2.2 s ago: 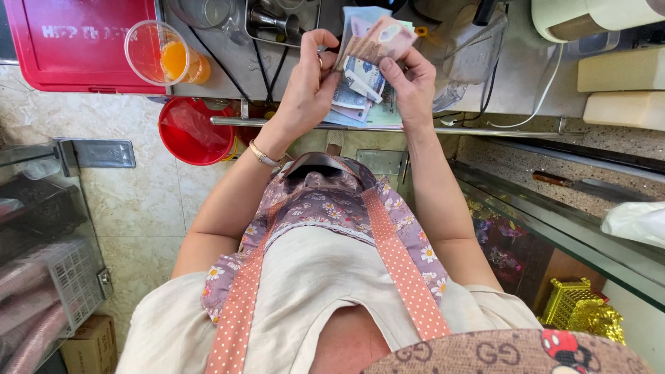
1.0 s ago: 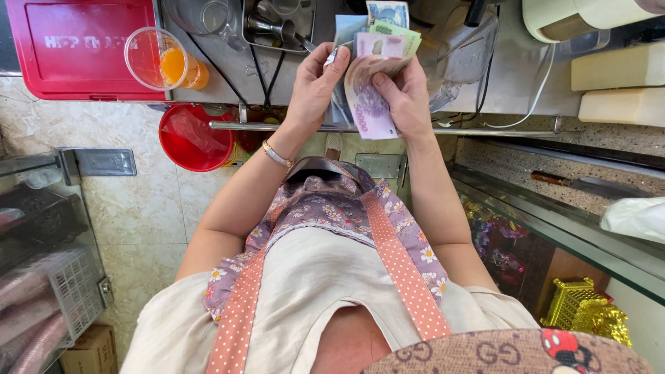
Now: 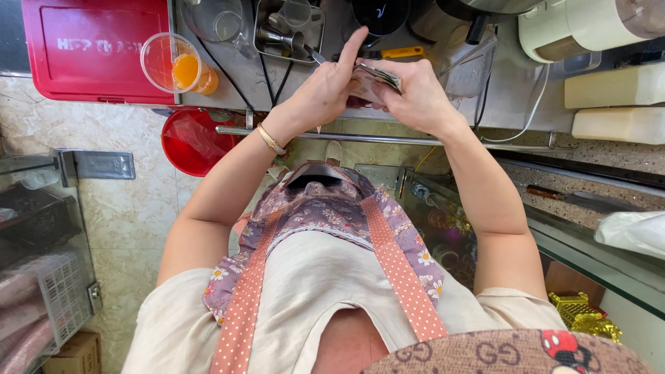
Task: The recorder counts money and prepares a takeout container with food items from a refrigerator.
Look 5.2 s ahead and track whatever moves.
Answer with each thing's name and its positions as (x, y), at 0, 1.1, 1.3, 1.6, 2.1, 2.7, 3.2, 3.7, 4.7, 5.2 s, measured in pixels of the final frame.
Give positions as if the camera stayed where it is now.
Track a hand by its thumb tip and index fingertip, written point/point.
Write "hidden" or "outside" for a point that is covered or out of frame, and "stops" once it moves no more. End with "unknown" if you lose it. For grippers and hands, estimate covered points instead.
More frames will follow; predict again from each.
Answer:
stack of banknotes: (372, 81) (329, 69) (321, 91) (250, 92) (159, 189) (190, 222) hidden hidden hidden hidden
plastic cup of orange juice: (181, 68) (181, 68) (181, 68) (181, 68) (181, 68) (181, 68) (181, 68) (181, 68) (82, 184) (134, 166)
clear plastic bag: (195, 138) (195, 138) (195, 138) (195, 138) (195, 138) (195, 138) (195, 138) (195, 138) (199, 149) (260, 142)
left hand: (353, 85)/(360, 28) (327, 63)/(327, 51) (325, 97)/(308, 88) (212, 97)/(233, 73) (148, 191)/(152, 176) (186, 227)/(187, 214) (274, 235)/(270, 221) (210, 106)/(139, 61) (98, 198)/(51, 176) (147, 176)/(107, 156)
right hand: (374, 86)/(359, 61) (389, 47)/(349, 34) (342, 73)/(322, 74) (267, 91)/(258, 84) (194, 157)/(164, 116) (249, 159)/(250, 146) (265, 173)/(263, 167) (269, 170)/(268, 165) (205, 164)/(207, 149) (275, 159)/(269, 148)

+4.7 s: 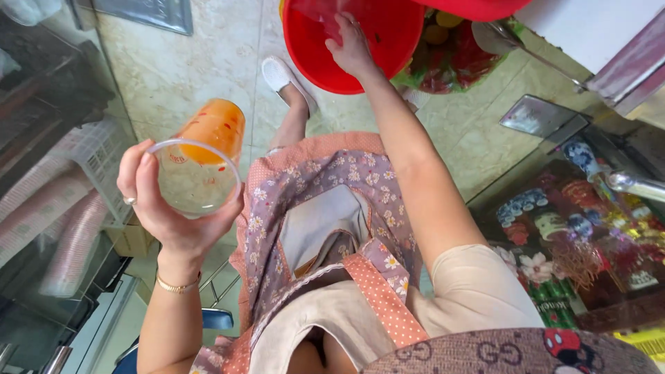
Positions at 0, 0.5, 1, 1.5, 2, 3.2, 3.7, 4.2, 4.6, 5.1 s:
plastic cup of orange juice: (204, 154) (329, 142) (231, 179) outside outside outside outside hidden hidden outside
red cooler lid: (478, 6) (478, 6) outside hidden hidden hidden hidden hidden hidden hidden
clear plastic bag: (330, 15) (472, 50) hidden hidden hidden hidden hidden hidden hidden hidden
left hand: (232, 179)/(151, 157) (346, 165)/(300, 136) (273, 191)/(143, 165) unknown
right hand: (329, 46)/(338, 14) (472, 88)/(470, 62) outside unknown

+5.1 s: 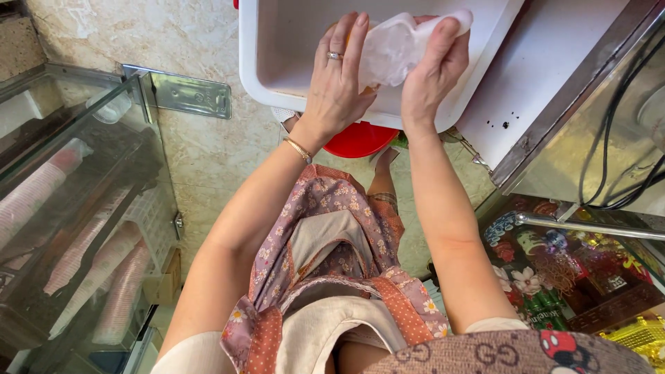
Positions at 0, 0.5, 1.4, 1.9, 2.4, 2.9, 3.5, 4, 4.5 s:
plastic cup of orange juice: (353, 64) (309, 86) (207, 142) (219, 136) (245, 134) (297, 82) (322, 70) (196, 121) (198, 127)
translucent ice scoop: (400, 47) (412, 32) (303, 42) (286, 48) (290, 51) (380, 46) (435, 30) (357, 34) (297, 40)
left hand: (371, 87)/(358, 18) (336, 111)/(276, 70) (254, 167)/(137, 161) (266, 163)/(152, 154) (287, 160)/(186, 146) (325, 104)/(264, 63) (341, 94)/(294, 40) (254, 137)/(115, 148) (250, 147)/(124, 143)
right hand: (453, 34)/(426, 28) (421, 17)/(426, 22) (315, 19)/(318, 26) (290, 27)/(301, 29) (298, 22)/(304, 24) (434, 9)/outside (467, 37)/(455, 29) (364, 13)/(369, 18) (308, 20)/(313, 24)

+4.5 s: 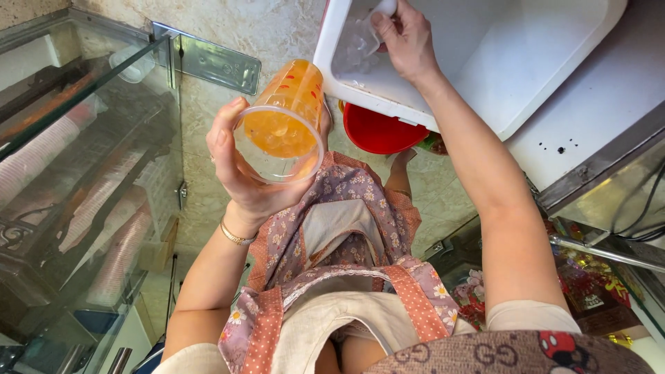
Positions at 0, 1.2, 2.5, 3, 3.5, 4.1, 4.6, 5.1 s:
plastic cup of orange juice: (283, 123) (375, 110) (465, 95) (461, 125) (403, 292) outside outside outside
translucent ice scoop: (366, 36) (443, 57) (570, 114) (603, 131) (618, 242) hidden hidden hidden
left hand: (318, 146)/(224, 136) (390, 127)/(353, 95) (456, 114)/(489, 62) (453, 140)/(470, 95) (403, 281)/(416, 299) outside outside outside
right hand: (375, 15)/(376, 19) (488, 10)/outside (637, 90)/(625, 48) (661, 107)/(651, 64) unknown

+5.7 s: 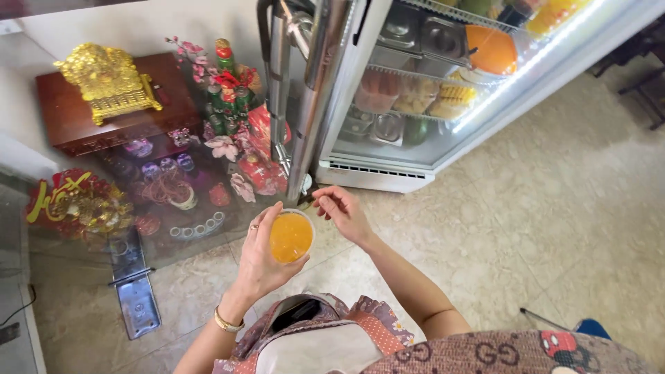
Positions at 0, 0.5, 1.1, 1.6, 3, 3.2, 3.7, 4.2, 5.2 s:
plastic cup of orange juice: (290, 236) (62, 356) outside outside outside outside outside outside (63, 270)
left hand: (304, 257)/(276, 204) (110, 359)/(7, 344) outside outside outside outside outside outside (104, 286)/(37, 241)
right hand: (323, 200)/(316, 196) (158, 265)/(152, 279) outside outside outside outside outside outside (220, 245)/(220, 239)

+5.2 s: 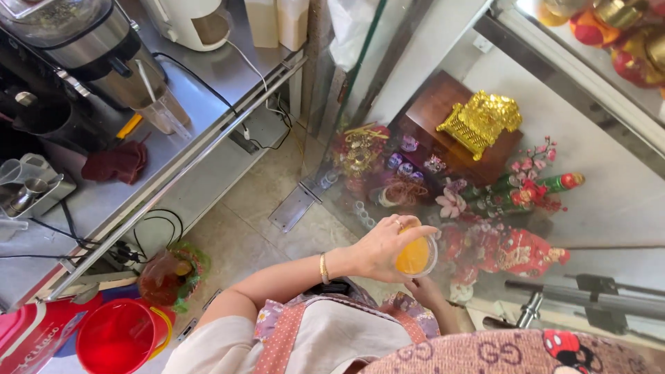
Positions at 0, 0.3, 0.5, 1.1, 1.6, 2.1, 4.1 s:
plastic cup of orange juice: (414, 253) (467, 329) (523, 370) outside outside outside outside
left hand: (412, 286)/(433, 231) (459, 352)/(496, 308) outside/(557, 354) outside outside outside outside
right hand: (403, 282)/(405, 276) (445, 345)/(447, 345) (525, 369)/(529, 372) outside outside outside outside

